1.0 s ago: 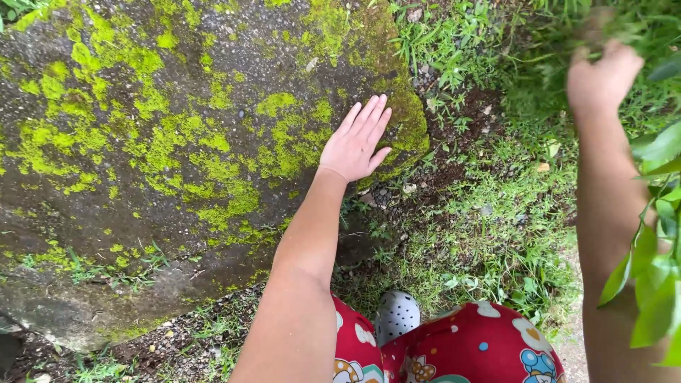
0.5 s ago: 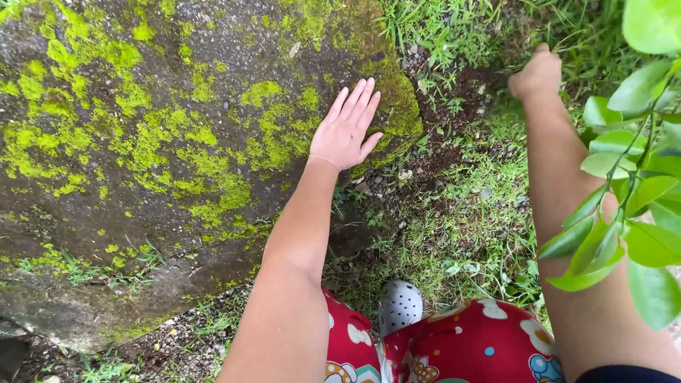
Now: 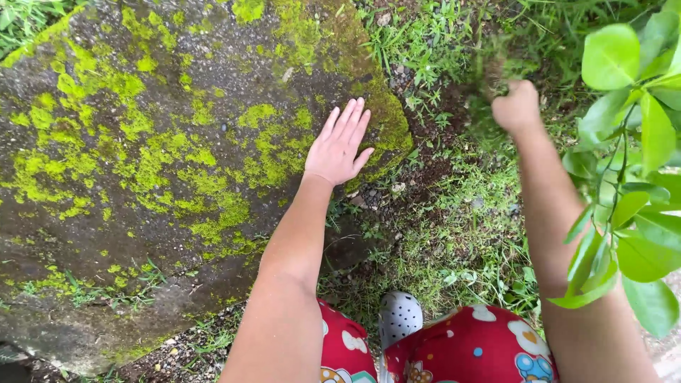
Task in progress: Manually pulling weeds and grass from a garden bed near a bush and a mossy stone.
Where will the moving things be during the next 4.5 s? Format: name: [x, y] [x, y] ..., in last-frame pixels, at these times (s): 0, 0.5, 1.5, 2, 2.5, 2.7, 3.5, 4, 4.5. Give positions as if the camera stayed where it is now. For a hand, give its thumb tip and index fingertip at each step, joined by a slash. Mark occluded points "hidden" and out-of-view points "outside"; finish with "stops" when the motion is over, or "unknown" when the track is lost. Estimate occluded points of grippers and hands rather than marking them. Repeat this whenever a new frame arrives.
bunch of green weeds with roots: [492, 81] [414, 58] [585, 264] [596, 302] [591, 285] [591, 285] hidden hidden hidden
small tuft of grass and weeds: hidden hidden hidden hidden hidden hidden [478, 170] [475, 141] [513, 128]
left hand: [374, 148]/[370, 111] [375, 149]/[368, 110] [382, 145]/[382, 109] [382, 154]/[383, 115] [379, 152]/[375, 115] stops
right hand: [504, 103]/[499, 93] [406, 90]/[412, 40] [550, 257]/[559, 249] [575, 327]/[597, 323] [421, 208]/[429, 185] [452, 191]/[480, 172] [474, 181]/[474, 204] [461, 146]/[488, 133] [519, 140]/[518, 139]

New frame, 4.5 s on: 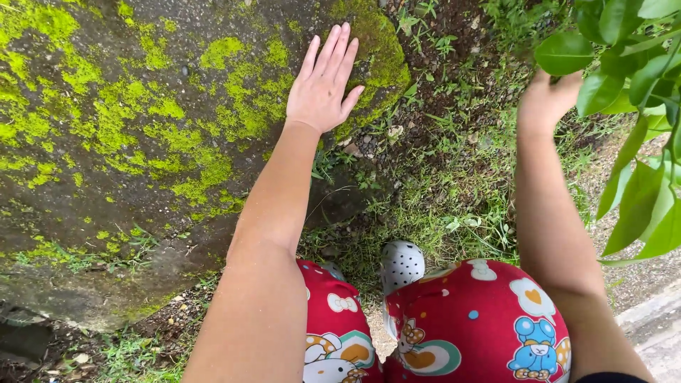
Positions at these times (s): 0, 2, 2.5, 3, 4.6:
small tuft of grass and weeds: [529, 45] outside hidden hidden outside
right hand: [535, 60]/[534, 58] outside unknown

